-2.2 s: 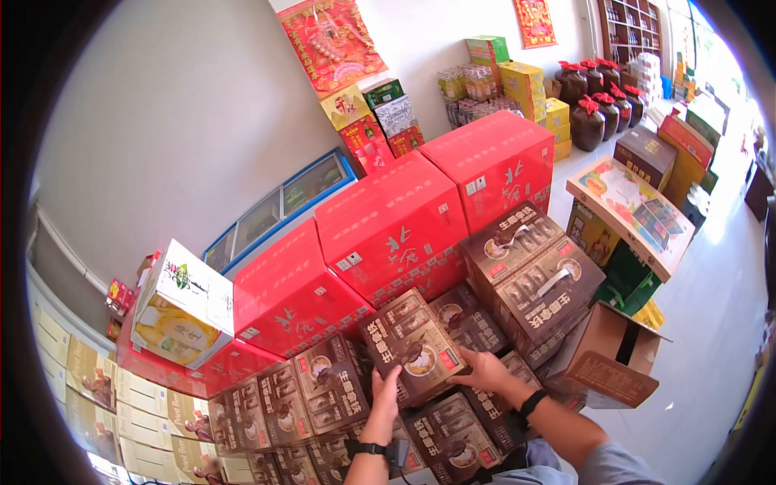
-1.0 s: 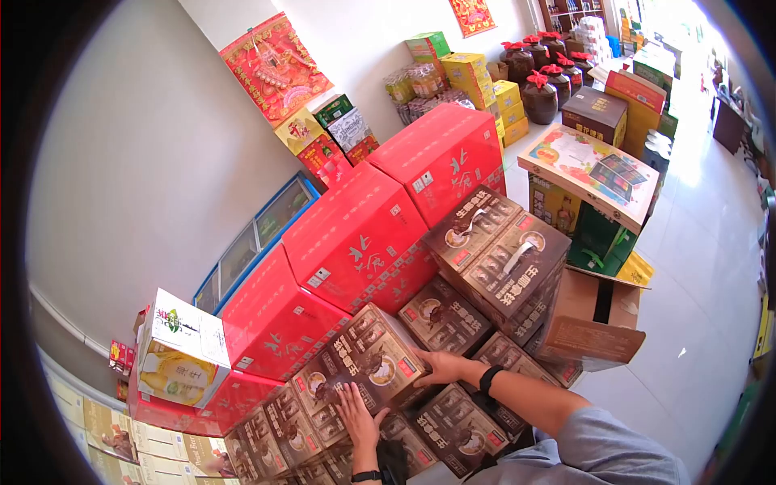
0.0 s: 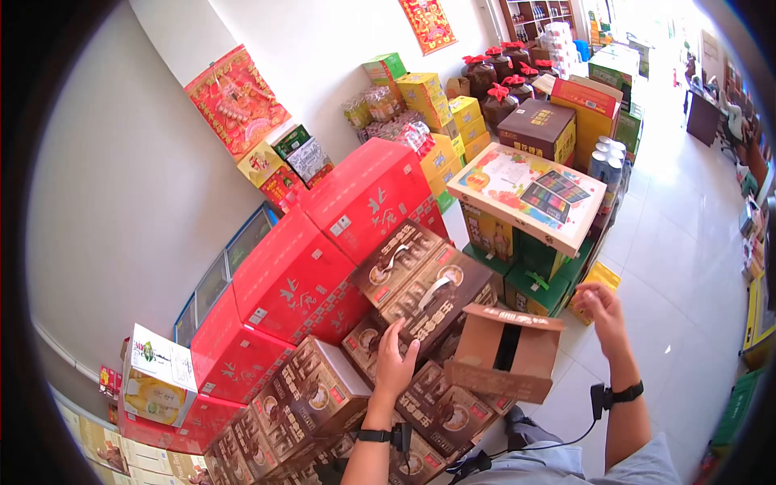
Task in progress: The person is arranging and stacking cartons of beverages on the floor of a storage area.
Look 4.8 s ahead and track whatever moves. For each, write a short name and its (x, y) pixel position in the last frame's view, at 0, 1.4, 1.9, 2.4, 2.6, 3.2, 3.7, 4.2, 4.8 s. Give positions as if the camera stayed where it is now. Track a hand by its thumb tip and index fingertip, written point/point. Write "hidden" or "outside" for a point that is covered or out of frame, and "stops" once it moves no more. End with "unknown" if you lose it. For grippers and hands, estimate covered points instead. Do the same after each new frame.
brown coconut latte carton: (436, 301) (430, 313) (405, 359) (413, 358) (418, 360) (406, 377) (399, 372) stops
left hand: (416, 340)/(400, 317) (428, 312)/(403, 309) (395, 358)/(376, 360) (362, 373)/(351, 365) (361, 383)/(352, 376) (385, 442)/(368, 428) (385, 439)/(358, 415) (379, 389)/(374, 385) (378, 370)/(384, 374)
right hand: (586, 292)/(578, 290) (567, 260)/(558, 256) (590, 236)/(580, 230) (412, 414)/(423, 388) (402, 407)/(424, 386) (410, 398)/(413, 377) (410, 385)/(412, 365) (424, 417)/(425, 383) (465, 386)/(462, 396)

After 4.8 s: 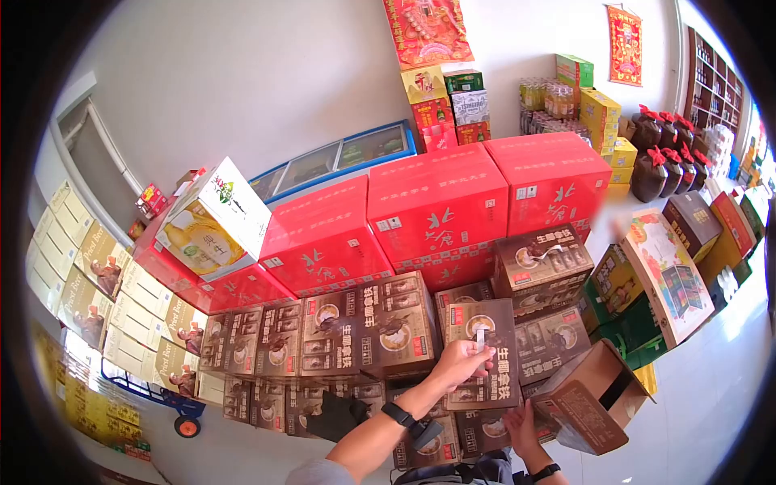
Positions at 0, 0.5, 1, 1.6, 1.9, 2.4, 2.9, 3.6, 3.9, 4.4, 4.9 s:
brown coconut latte carton: (480, 354) (472, 362) (488, 354) (490, 359) (490, 361) (476, 368) (476, 368) (473, 338) (467, 315) (466, 306) (467, 309)
left hand: (492, 349)/(490, 355) (489, 359)/(482, 364) (487, 369)/(462, 350) (476, 376)/(454, 356) (472, 375)/(461, 360) (460, 375)/(453, 372) (451, 392)/(430, 375) (457, 393)/(459, 361) (452, 365)/(454, 332) (447, 362)/(453, 320) (441, 363)/(449, 325)
right hand: (531, 403)/(513, 408) (514, 407)/(500, 404) (513, 406)/(523, 399) (516, 410)/(533, 400) (516, 410)/(534, 400) (507, 414)/(524, 398) (502, 419)/(507, 408) (505, 381)/(508, 373) (498, 353)/(499, 348) (494, 339)/(500, 334) (492, 365)/(523, 341)

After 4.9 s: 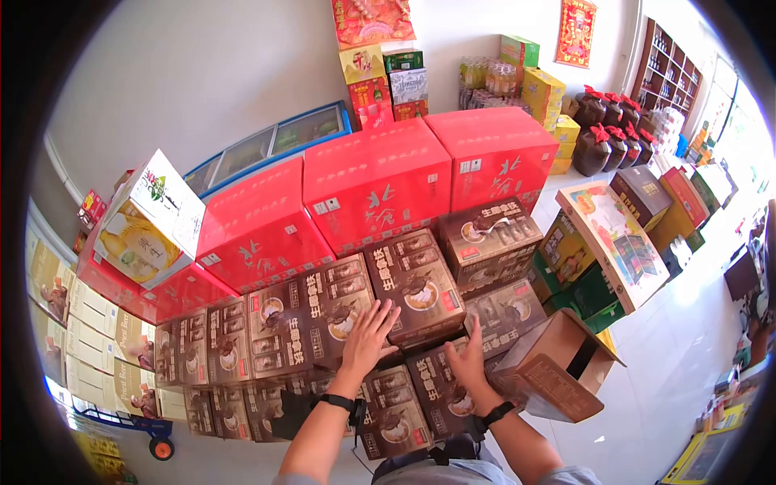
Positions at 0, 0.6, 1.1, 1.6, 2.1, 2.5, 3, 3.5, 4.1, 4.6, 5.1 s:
brown coconut latte carton: (390, 415) (379, 407) (378, 409) (375, 401) (377, 399) (383, 397) (385, 398) (381, 398) (385, 401) (412, 409) (412, 409)
left hand: (396, 348)/(399, 308) (381, 435)/(366, 407) (372, 455)/(350, 419) (369, 448)/(349, 413) (432, 440)/(423, 395) (438, 436)/(439, 394) (413, 445)/(410, 399) (382, 445)/(372, 405) (387, 438)/(372, 401) (459, 391)/(459, 369) (542, 368)/(536, 359)
right hand: (448, 344)/(478, 317) (423, 436)/(413, 404) (425, 447)/(405, 411) (420, 439)/(399, 404) (468, 432)/(466, 392) (473, 421)/(470, 390) (440, 438)/(429, 403) (419, 439)/(401, 405) (419, 425)/(414, 400) (618, 398)/(621, 387) (616, 360)/(617, 348)

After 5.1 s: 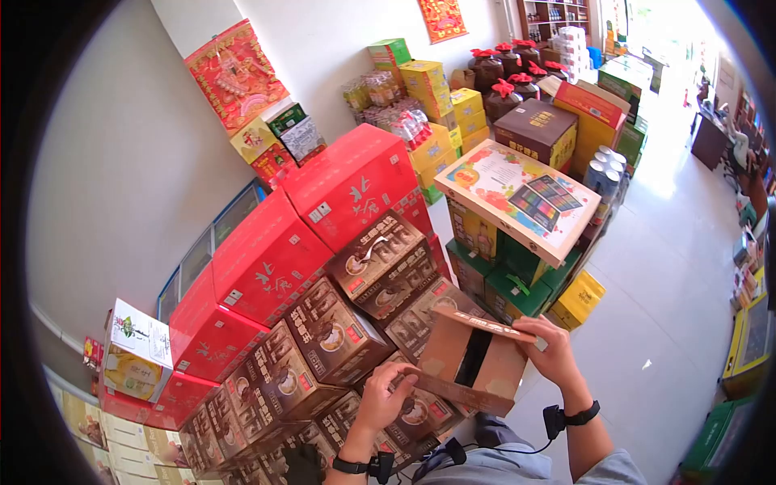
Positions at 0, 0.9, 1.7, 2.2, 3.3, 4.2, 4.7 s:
brown coconut latte carton: (383, 267) (383, 267) (381, 263) (383, 265) (422, 285) stops
open brown cardboard carton: (473, 360) (400, 376) (358, 400) stops
left hand: (417, 378)/(413, 369) (348, 413)/(350, 413) (300, 450)/(312, 446) (295, 447)/(301, 444) (295, 459)/(298, 456) (431, 457)/(438, 463) (450, 313)/(422, 311)
right hand: (521, 340)/(518, 325) (419, 331)/(419, 330) (402, 248)/(410, 234) (374, 254)/(378, 250) (414, 275)/(420, 275) (517, 302)/(512, 301) (476, 271)/(464, 270)

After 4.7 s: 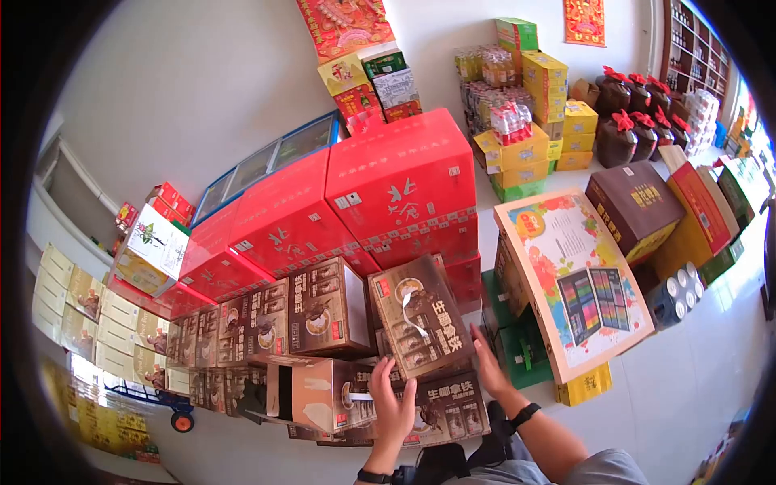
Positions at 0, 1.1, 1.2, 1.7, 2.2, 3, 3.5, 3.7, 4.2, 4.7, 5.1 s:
brown coconut latte carton: (420, 318) (428, 317) (438, 317) (456, 334) (414, 345) (409, 344) (404, 329) (394, 314) (379, 290) stops
left hand: (414, 380)/(392, 361) (414, 299)/(419, 312) (426, 303)/(432, 317) (436, 328)/(427, 332) (363, 337)/(383, 338) (403, 390)/(382, 358) (394, 384)/(399, 354) (382, 366)/(390, 339) (368, 332)/(378, 311) (369, 360)/(349, 327) (215, 420)/(228, 404)
right hand: (478, 340)/(472, 327) (479, 350)/(472, 352) (482, 353)/(475, 358) (493, 354)/(500, 352) (449, 365)/(463, 335) (446, 399)/(460, 346) (438, 382)/(448, 330) (427, 366)/(438, 317) (411, 339)/(420, 294) (439, 342)/(443, 321) (399, 389)/(396, 371)

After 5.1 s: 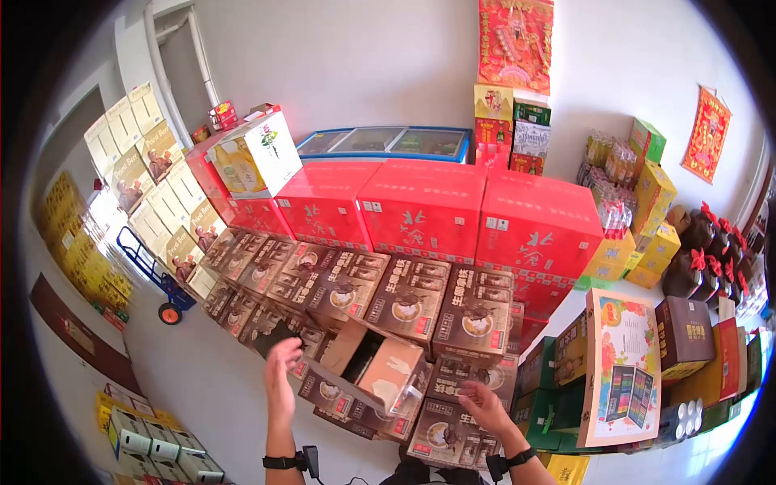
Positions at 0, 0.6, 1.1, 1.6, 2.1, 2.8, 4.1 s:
open brown cardboard carton: (370, 370) (377, 366) (390, 366) (456, 373) (470, 375) (461, 380) (461, 380)
left hand: (277, 353)/(294, 342) (344, 398)/(337, 380) (362, 400)/(353, 386) (419, 410)/(413, 390) (406, 428)/(394, 394) (409, 452)/(408, 409) (340, 444)/(339, 436)
right hand: (461, 400)/(464, 384) (421, 382)/(423, 380) (439, 378)/(432, 393) (503, 373)/(493, 385) (508, 409)/(515, 399) (459, 465)/(504, 437) (534, 484)/(535, 480)

